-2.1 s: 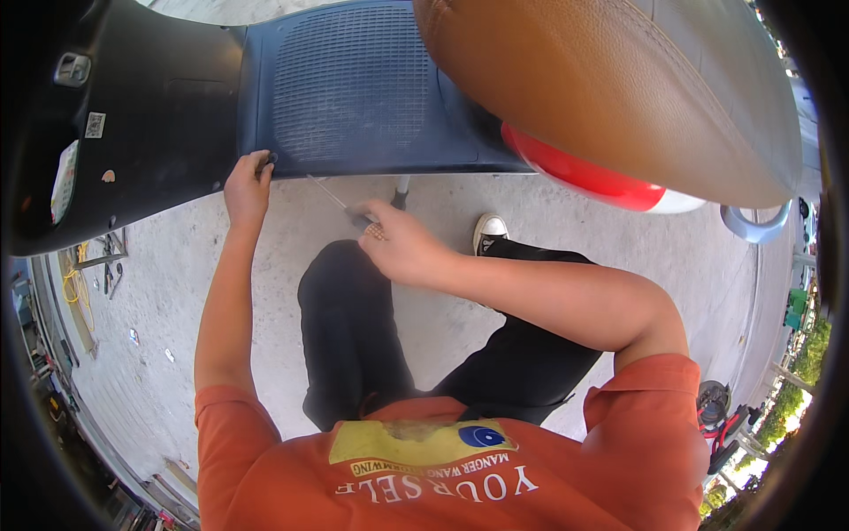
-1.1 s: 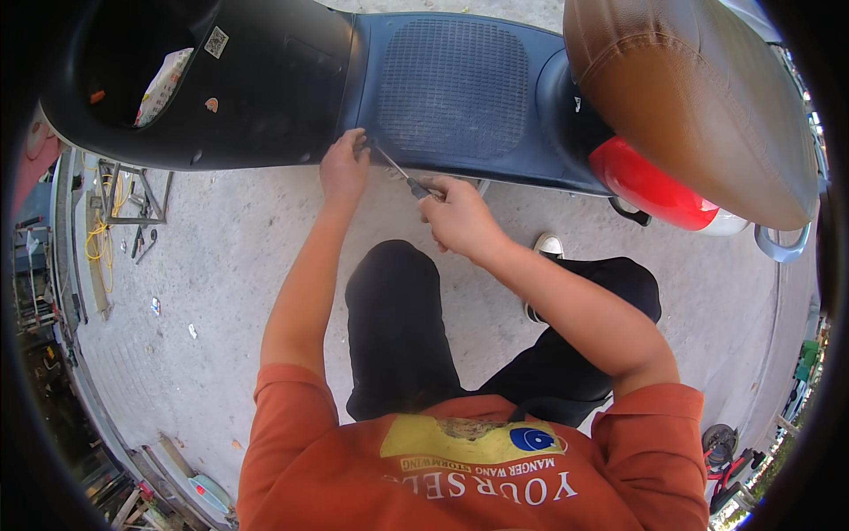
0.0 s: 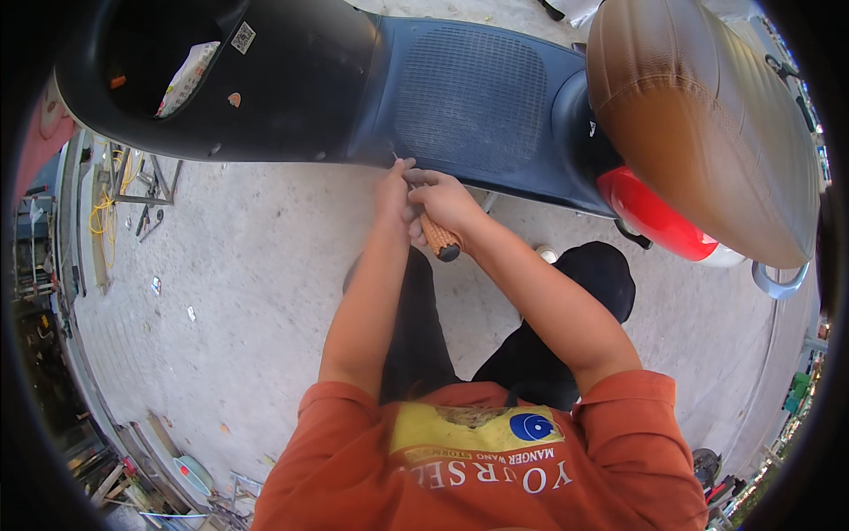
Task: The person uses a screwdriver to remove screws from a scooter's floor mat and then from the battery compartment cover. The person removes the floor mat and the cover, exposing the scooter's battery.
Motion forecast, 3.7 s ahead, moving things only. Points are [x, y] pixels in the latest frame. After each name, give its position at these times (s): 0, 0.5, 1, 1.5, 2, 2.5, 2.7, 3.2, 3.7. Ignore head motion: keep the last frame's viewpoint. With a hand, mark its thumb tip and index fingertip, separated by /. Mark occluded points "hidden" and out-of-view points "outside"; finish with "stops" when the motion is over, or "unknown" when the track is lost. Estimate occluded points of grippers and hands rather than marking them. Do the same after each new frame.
screwdriver with orange and black handle: [426, 220] [422, 228] [426, 240] [427, 232] [438, 229] [434, 232] [434, 230] [432, 220] [434, 221]
left hand: [398, 160]/[414, 162] [393, 161]/[408, 163] [396, 165]/[409, 171] [396, 160]/[408, 167] [396, 157]/[411, 160] [394, 158]/[410, 163] [393, 155]/[409, 158] [382, 155]/[378, 141] [385, 153]/[382, 144]

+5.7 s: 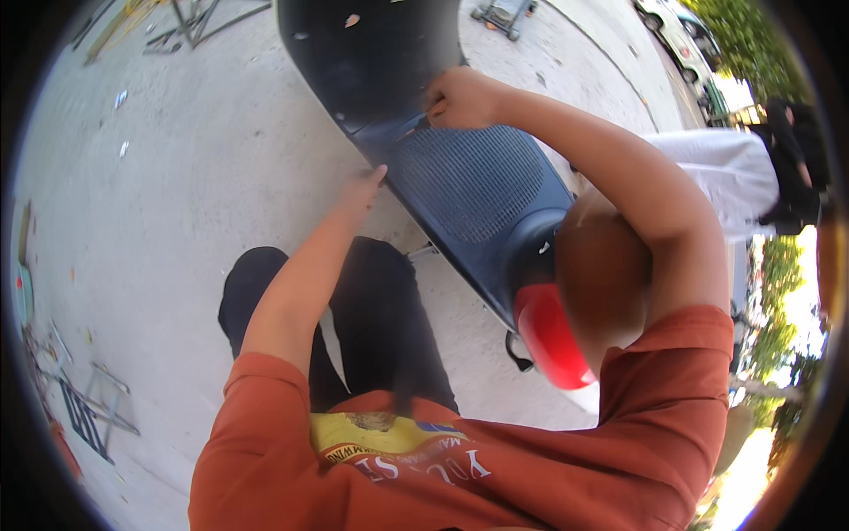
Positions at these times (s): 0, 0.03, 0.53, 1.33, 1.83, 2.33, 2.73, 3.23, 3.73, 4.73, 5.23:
screwdriver with orange and black handle: [424, 122] [424, 123] [425, 123] [428, 124] [426, 125] [413, 121] [380, 121] [391, 123] [393, 125] [400, 112] [396, 120]
left hand: [383, 166]/[378, 178] [385, 165]/[380, 177] [431, 187]/[416, 202] [435, 182]/[421, 198] [425, 178]/[425, 206] [423, 178]/[426, 209] [423, 179]/[420, 210] [417, 183]/[410, 207] [400, 183]/[382, 188] [386, 164]/[383, 149] [386, 158]/[385, 144]
right hand: [437, 121]/[434, 113] [439, 119]/[435, 110] [444, 116]/[440, 104] [444, 118]/[439, 107] [441, 121]/[439, 111] [422, 126]/[447, 115] [366, 115]/[383, 97] [405, 111]/[398, 98] [393, 116]/[391, 96] [420, 103]/[408, 92] [399, 117]/[389, 99]

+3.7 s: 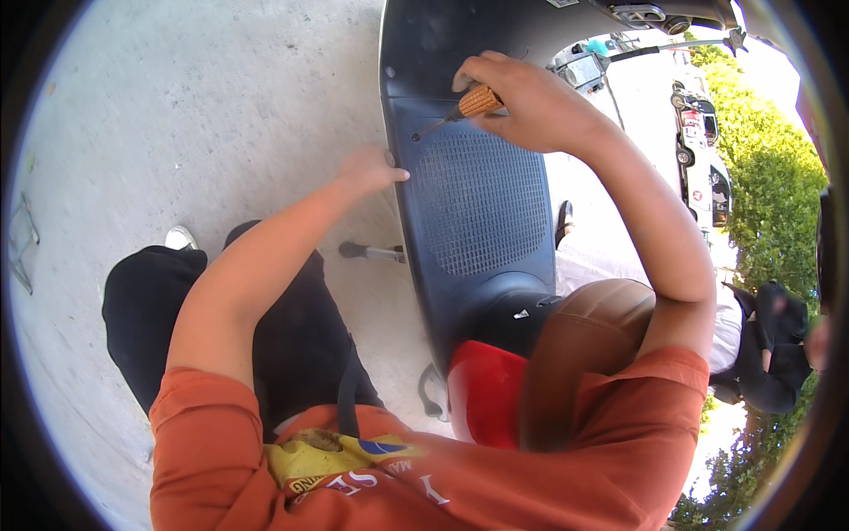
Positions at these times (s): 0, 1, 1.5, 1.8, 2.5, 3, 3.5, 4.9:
screwdriver with orange and black handle: [458, 113] [465, 105] [468, 109] [472, 111] [463, 108] [469, 109] [470, 109] [475, 84]
left hand: [404, 173]/[382, 168] [401, 145]/[406, 130] [405, 140]/[411, 126] [405, 140]/[413, 127] [403, 139]/[407, 132] [402, 138]/[410, 133] [406, 142]/[413, 134] [394, 130]/[395, 119]
right hand: [464, 103]/[476, 82] [491, 109]/[486, 90] [472, 108]/[476, 84] [478, 118]/[484, 95] [475, 108]/[487, 89] [479, 98]/[478, 81] [475, 98]/[481, 87] [492, 75]/[497, 59]

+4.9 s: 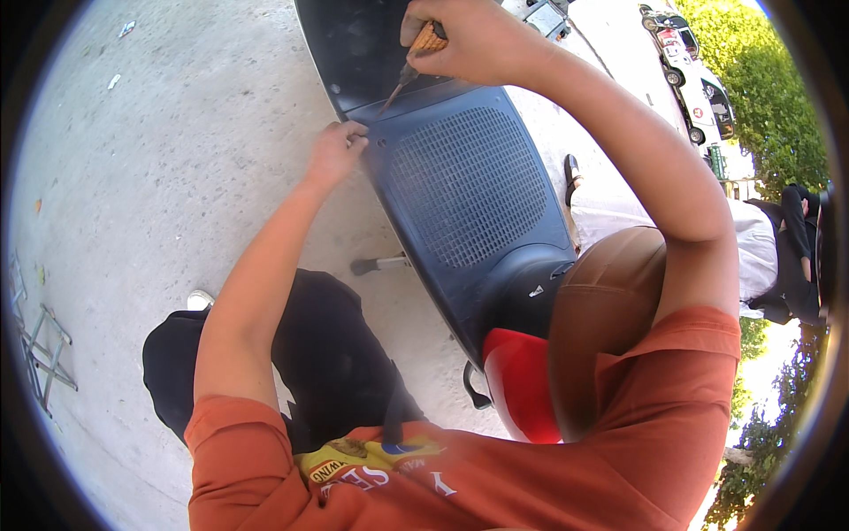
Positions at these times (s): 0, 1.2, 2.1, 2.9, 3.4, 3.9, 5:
screwdriver with orange and black handle: [409, 73] [495, 121] [639, 159] [549, 46] [470, 205] [442, 164] [469, 157]
left hand: [364, 141]/[363, 130] [403, 110]/[411, 112] [482, 96]/[477, 91] [482, 77]/[480, 76] [494, 92]/[493, 86] [490, 91]/[489, 86] [489, 86]/[492, 94]
right hand: [421, 58]/[421, 40] [512, 135]/[528, 143] [641, 176]/[646, 203] [520, 55]/[525, 68] [461, 217]/[477, 196] [462, 146]/[466, 147] [484, 129]/[479, 117]

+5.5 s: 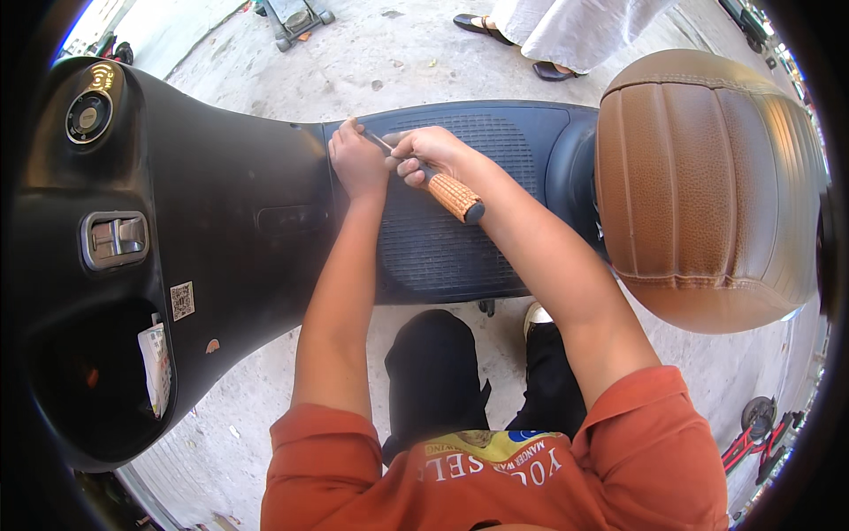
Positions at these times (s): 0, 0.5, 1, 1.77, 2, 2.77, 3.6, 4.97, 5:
screwdriver with orange and black handle: [426, 173] [429, 173] [439, 185] [436, 189] [439, 192] [445, 192] [424, 194] [416, 213] [417, 212]
left hand: [358, 133]/[355, 119] [361, 146]/[356, 135] [369, 145]/[358, 134] [360, 139]/[358, 142] [381, 141]/[374, 144] [339, 136]/[334, 132] [356, 139]/[347, 135] [363, 140]/[353, 130] [363, 139]/[353, 129]
right hand: [398, 151]/[387, 142] [395, 151]/[386, 140] [396, 156]/[386, 146] [397, 145]/[380, 131] [400, 146]/[385, 134] [403, 160]/[388, 153] [385, 159]/[378, 147] [377, 151]/[374, 140] [376, 151]/[374, 140]

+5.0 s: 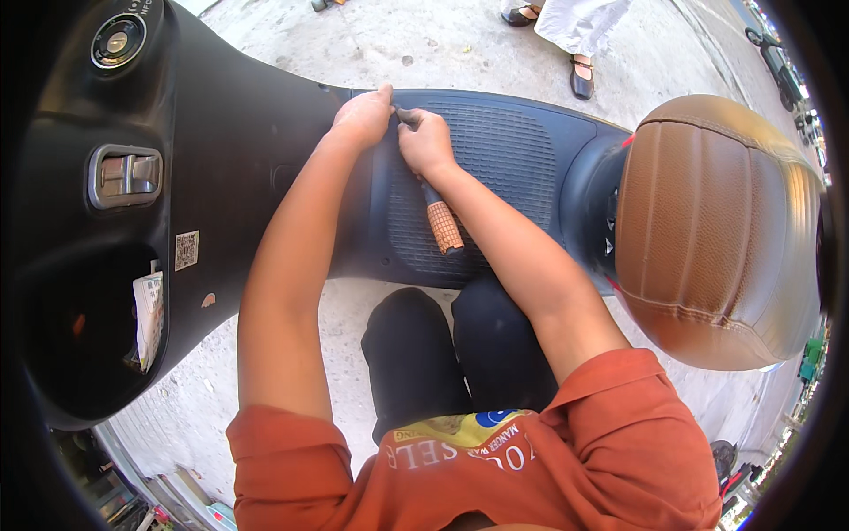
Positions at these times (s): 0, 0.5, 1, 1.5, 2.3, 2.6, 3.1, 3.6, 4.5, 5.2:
screwdriver with orange and black handle: [431, 194] [423, 187] [444, 181] [434, 191] [433, 195] [426, 196] [420, 193] [448, 202] hidden hidden
left hand: [390, 111]/[381, 99] [382, 108]/[378, 103] [379, 111]/[375, 105] [384, 111]/[382, 103] [380, 119]/[380, 111] [380, 119]/[379, 113] [379, 113]/[380, 102] [369, 144]/[395, 147] [369, 153]/[378, 154] [375, 137]/[369, 128]
right hand: [402, 125]/[401, 114] [396, 123]/[392, 113] [405, 125]/[399, 121] [399, 125]/[397, 119] [401, 127]/[393, 121] [397, 122]/[392, 112] [391, 124]/[387, 113] [402, 129]/[410, 140] [406, 274]/[421, 248] [500, 259]/[521, 236]

